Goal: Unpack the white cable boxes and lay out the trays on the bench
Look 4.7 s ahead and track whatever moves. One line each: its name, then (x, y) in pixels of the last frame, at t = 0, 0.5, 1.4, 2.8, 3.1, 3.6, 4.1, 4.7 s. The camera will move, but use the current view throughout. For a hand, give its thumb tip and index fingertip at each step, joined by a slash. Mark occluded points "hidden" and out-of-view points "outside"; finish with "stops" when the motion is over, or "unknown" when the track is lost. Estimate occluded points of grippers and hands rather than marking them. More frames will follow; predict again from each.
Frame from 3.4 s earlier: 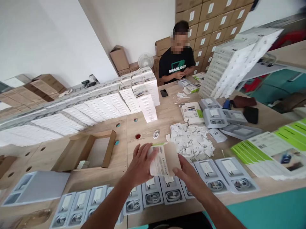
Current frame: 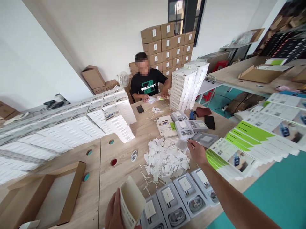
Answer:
white and green cable box: (131, 204) (107, 228) outside (103, 200) (101, 225) outside outside outside
plastic tray with charger and cable: (153, 216) (153, 216) (157, 223) hidden hidden hidden hidden hidden
left hand: (132, 220)/(116, 191) outside/(101, 201) outside/(63, 225) (111, 208)/(86, 192) (84, 212)/(90, 189) outside/(75, 219) outside outside/(76, 217)
right hand: (188, 144)/(186, 142) outside (160, 227)/(143, 205) (113, 204)/(130, 176) (116, 197)/(122, 174) (106, 202)/(112, 184) (94, 214)/(101, 214) outside

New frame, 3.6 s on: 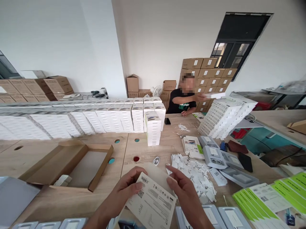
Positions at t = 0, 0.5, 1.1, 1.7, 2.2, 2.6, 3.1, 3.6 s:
white and green cable box: (149, 202) (149, 211) (144, 213) (149, 212) (151, 209) (147, 204) (151, 199) (160, 197)
left hand: (142, 182)/(146, 178) (143, 192)/(147, 184) (143, 195)/(149, 177) (145, 192)/(151, 176) (147, 192)/(154, 177) (141, 177)/(145, 168) (152, 182)/(149, 168) (160, 184)/(157, 175)
right hand: (169, 177)/(165, 168) (165, 180)/(164, 185) (158, 193)/(159, 201) (159, 185)/(159, 191) (156, 186)/(155, 192) (166, 177)/(159, 180) (169, 179)/(164, 176) (178, 194)/(178, 183)

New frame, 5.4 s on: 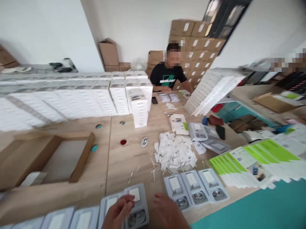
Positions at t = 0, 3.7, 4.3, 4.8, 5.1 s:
white and green cable box: (251, 165) (159, 126) (123, 220) outside outside
left hand: (132, 199)/(132, 208) (132, 149)/(136, 147) (131, 192)/(135, 188) (132, 189)/(135, 190) (131, 192)/(133, 185)
right hand: (160, 210)/(154, 200) (166, 140)/(163, 136) (146, 170)/(142, 168) (146, 180)/(145, 179) (145, 183)/(144, 180)

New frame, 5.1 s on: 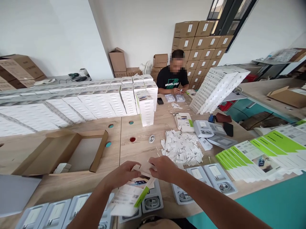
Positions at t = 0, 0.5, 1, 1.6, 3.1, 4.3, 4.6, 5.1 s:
white and green cable box: (133, 191) (138, 183) (140, 182) (139, 174) (140, 187) (131, 193) (130, 193) (128, 190)
left hand: (142, 172)/(143, 169) (142, 173)/(138, 177) (141, 172)/(138, 176) (131, 157)/(131, 155) (139, 155)/(135, 165) (137, 163)/(136, 172) (137, 163)/(139, 170) (133, 161)/(126, 170)
right hand: (153, 169)/(152, 166) (149, 172)/(145, 179) (150, 174)/(147, 174) (148, 162)/(145, 158) (145, 159)/(138, 154) (140, 160)/(141, 166) (140, 161)/(140, 166) (146, 155)/(143, 158)

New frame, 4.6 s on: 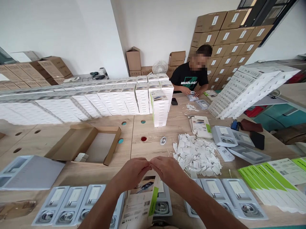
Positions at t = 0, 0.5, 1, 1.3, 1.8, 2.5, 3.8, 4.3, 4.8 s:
white and green cable box: (142, 196) (140, 192) (138, 188) (143, 190) (149, 190) (145, 190) (149, 185) (137, 187) (138, 185)
left hand: (150, 166)/(151, 173) (145, 163)/(139, 171) (139, 159)/(132, 168) (144, 160)/(140, 166) (144, 160)/(147, 159) (142, 164)/(144, 161) (144, 162)/(148, 160) unknown
right hand: (153, 164)/(153, 169) (159, 159)/(156, 161) unknown

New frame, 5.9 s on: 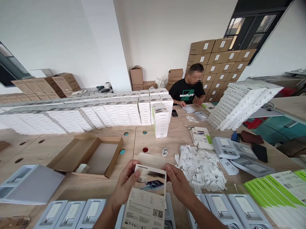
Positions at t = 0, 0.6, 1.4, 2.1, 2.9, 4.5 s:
white and green cable box: (147, 194) (144, 199) (144, 200) (145, 197) (151, 206) hidden
left hand: (140, 170)/(141, 167) (143, 173)/(146, 171) (145, 176)/(148, 171) (142, 170)/(144, 165) (146, 192)/(151, 184) unknown
right hand: (166, 166)/(159, 167) (161, 165)/(161, 167) (162, 165)/(159, 165) (162, 173)/(156, 171) (160, 179)/(160, 186) (232, 164)/(229, 163)

